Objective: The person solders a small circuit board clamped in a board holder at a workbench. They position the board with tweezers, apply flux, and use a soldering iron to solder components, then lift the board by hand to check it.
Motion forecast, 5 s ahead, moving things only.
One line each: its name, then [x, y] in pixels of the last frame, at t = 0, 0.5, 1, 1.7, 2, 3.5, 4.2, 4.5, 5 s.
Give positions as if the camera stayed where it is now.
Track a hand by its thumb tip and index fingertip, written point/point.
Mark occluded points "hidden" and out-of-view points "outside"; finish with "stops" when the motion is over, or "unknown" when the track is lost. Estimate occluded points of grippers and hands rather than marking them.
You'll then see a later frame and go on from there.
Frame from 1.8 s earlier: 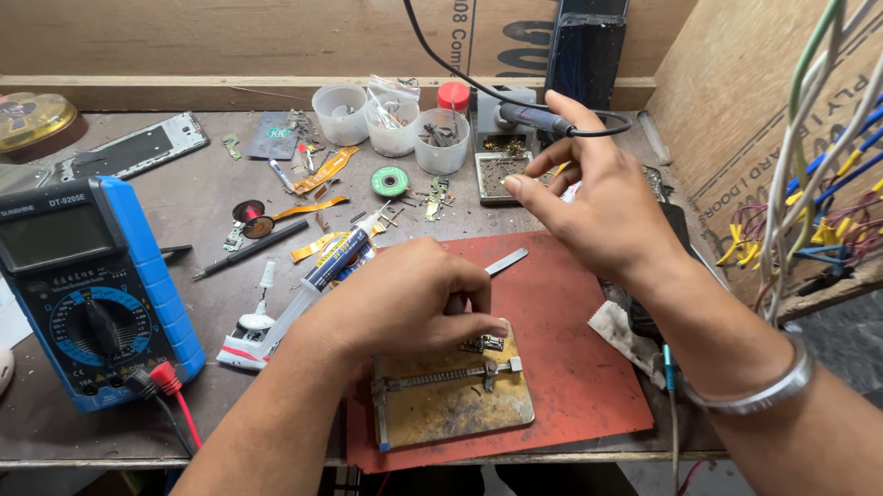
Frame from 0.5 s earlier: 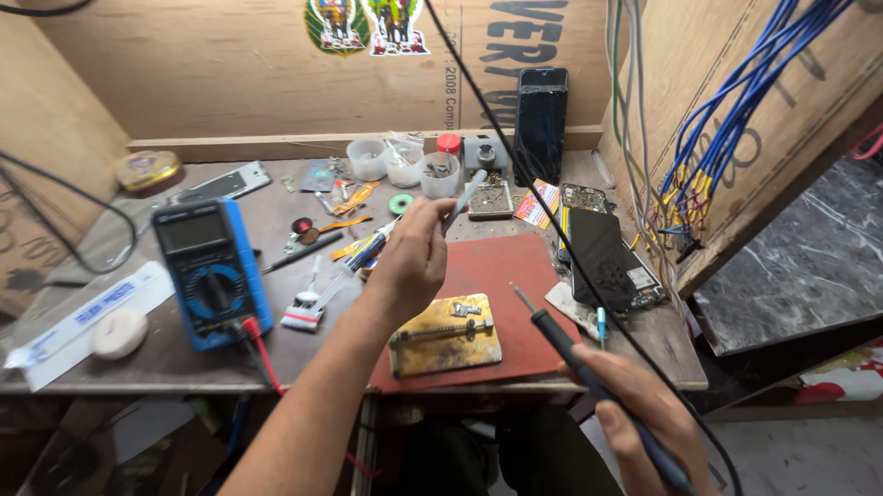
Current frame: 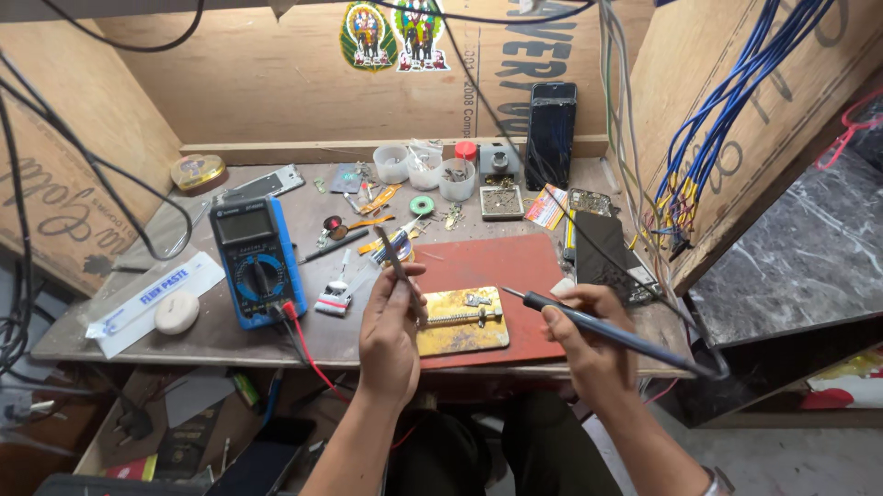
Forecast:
blue-grey soldering iron: [607, 331] [544, 293] [515, 262] [554, 278] [550, 279] [538, 281] stops
metal tweezers: [396, 262] [450, 253] [438, 226] [433, 234] [433, 236] [423, 239] stops
gold metal board holder: [461, 321] [476, 339] [468, 310] [452, 292] stops
left hand: [405, 286]/[420, 270] [454, 256]/[461, 249] [440, 229]/[446, 223] [436, 237]/[443, 231] [433, 240]/[441, 234] [425, 242]/[433, 239] stops
right hand: [552, 310]/[564, 295] [507, 280]/[509, 263] [487, 252]/[478, 239] [502, 269]/[507, 262] [494, 270]/[504, 265] [484, 273]/[492, 268] stops

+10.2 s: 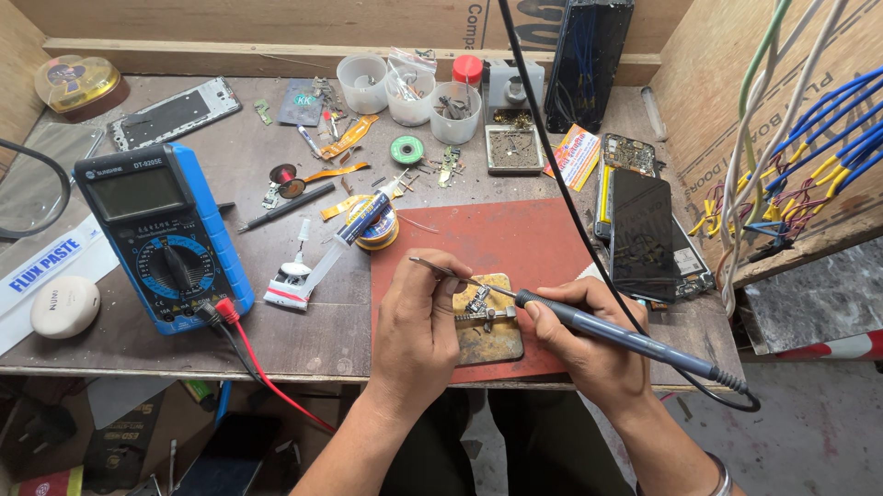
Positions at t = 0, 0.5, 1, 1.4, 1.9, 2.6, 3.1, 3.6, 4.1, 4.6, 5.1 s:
blue-grey soldering iron: [613, 332] [616, 332] [621, 333] [610, 355] [553, 312] [555, 319] [579, 321] [627, 343] [631, 358] [629, 364] [629, 368]
metal tweezers: [446, 271] [442, 270] [424, 268] [419, 272] [405, 266] [402, 268] [402, 268] [423, 279] [416, 255] [452, 252] [453, 264]
left hand: [449, 277]/[459, 271] [449, 276]/[459, 269] [431, 280]/[442, 271] [421, 295]/[432, 284] [403, 295]/[415, 282] [399, 295]/[410, 283] [400, 295]/[411, 281] [433, 304]/[442, 291] [440, 271]/[444, 264] [447, 282]/[463, 281] [475, 326]/[469, 313]
right hand: [533, 307]/[543, 296] [538, 305]/[546, 295] [543, 304]/[552, 282] [541, 318]/[536, 288] [494, 313]/[484, 290] [491, 324]/[477, 293] [511, 322]/[500, 290] [566, 306]/[558, 276] [568, 316]/[561, 287] [569, 326]/[561, 299] [568, 330]/[561, 300]

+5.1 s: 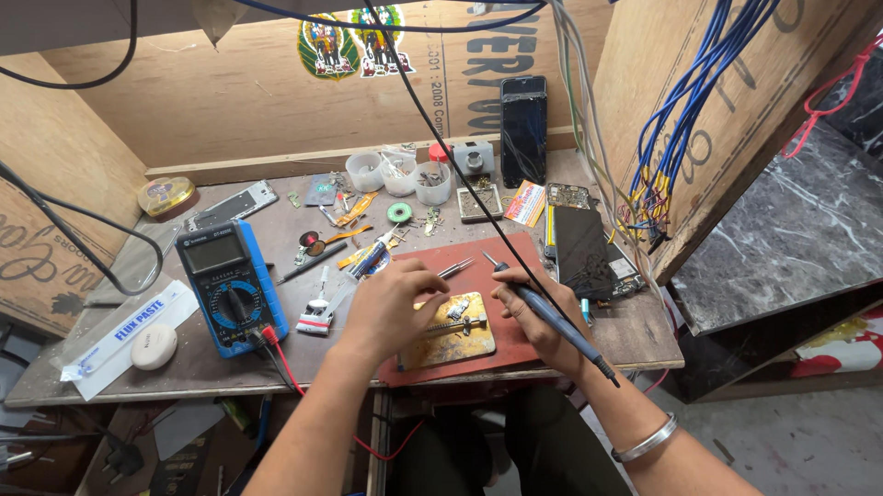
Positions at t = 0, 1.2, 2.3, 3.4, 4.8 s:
blue-grey soldering iron: [552, 316] [524, 333] [527, 339] [534, 321] [524, 312]
small circuit board: [458, 310] [443, 352] [427, 378] [434, 334] [438, 333]
left hand: [444, 303]/[440, 297] [435, 358]/[430, 352] [417, 382]/[412, 374] [434, 342]/[423, 309] [442, 345]/[427, 312]
right hand: [504, 293]/[499, 276] [476, 322]/[486, 297] [476, 320]/[486, 301] [487, 302]/[490, 289] [487, 305]/[496, 289]

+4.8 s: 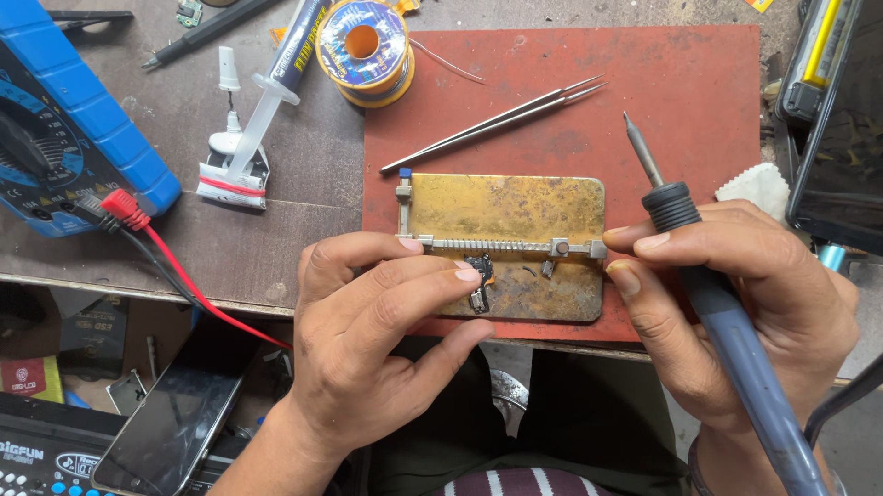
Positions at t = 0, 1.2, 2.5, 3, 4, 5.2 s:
blue-grey soldering iron: [731, 338] [839, 397] outside outside [857, 402] outside
metal tweezers: [493, 125] [493, 125] [451, 111] [349, 339] [367, 359] [368, 362]
small circuit board: [479, 282] [462, 374] [475, 303] stops
gold metal board holder: [502, 248] [489, 324] [496, 265] stops
left hand: [485, 324]/[465, 276] [432, 395]/[412, 390] [476, 197]/[447, 189] [406, 445]/[404, 442] [409, 431]/[400, 436] [401, 447]/[386, 452]
right hand: [613, 262]/[661, 239] [700, 312]/[703, 235] [779, 342]/[761, 260] [748, 317]/[746, 245] [717, 308]/[716, 242] [557, 450]/[564, 425]

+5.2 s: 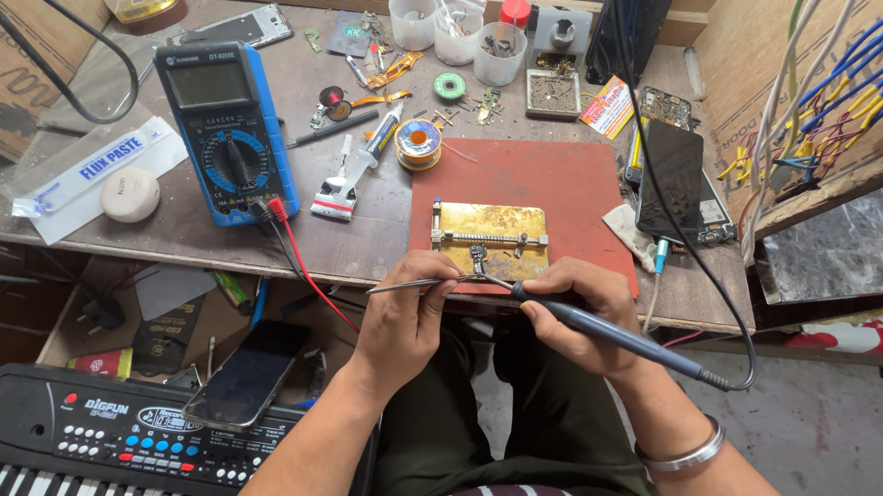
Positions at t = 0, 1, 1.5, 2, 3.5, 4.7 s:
blue-grey soldering iron: [610, 332] [605, 332] [609, 328] [598, 332] [585, 347] [586, 344]
right hand: [529, 309]/[531, 290] [524, 311]/[524, 289] [525, 310]/[525, 286] [520, 310]/[520, 286] [507, 315]/[513, 294] [507, 315]/[512, 294]

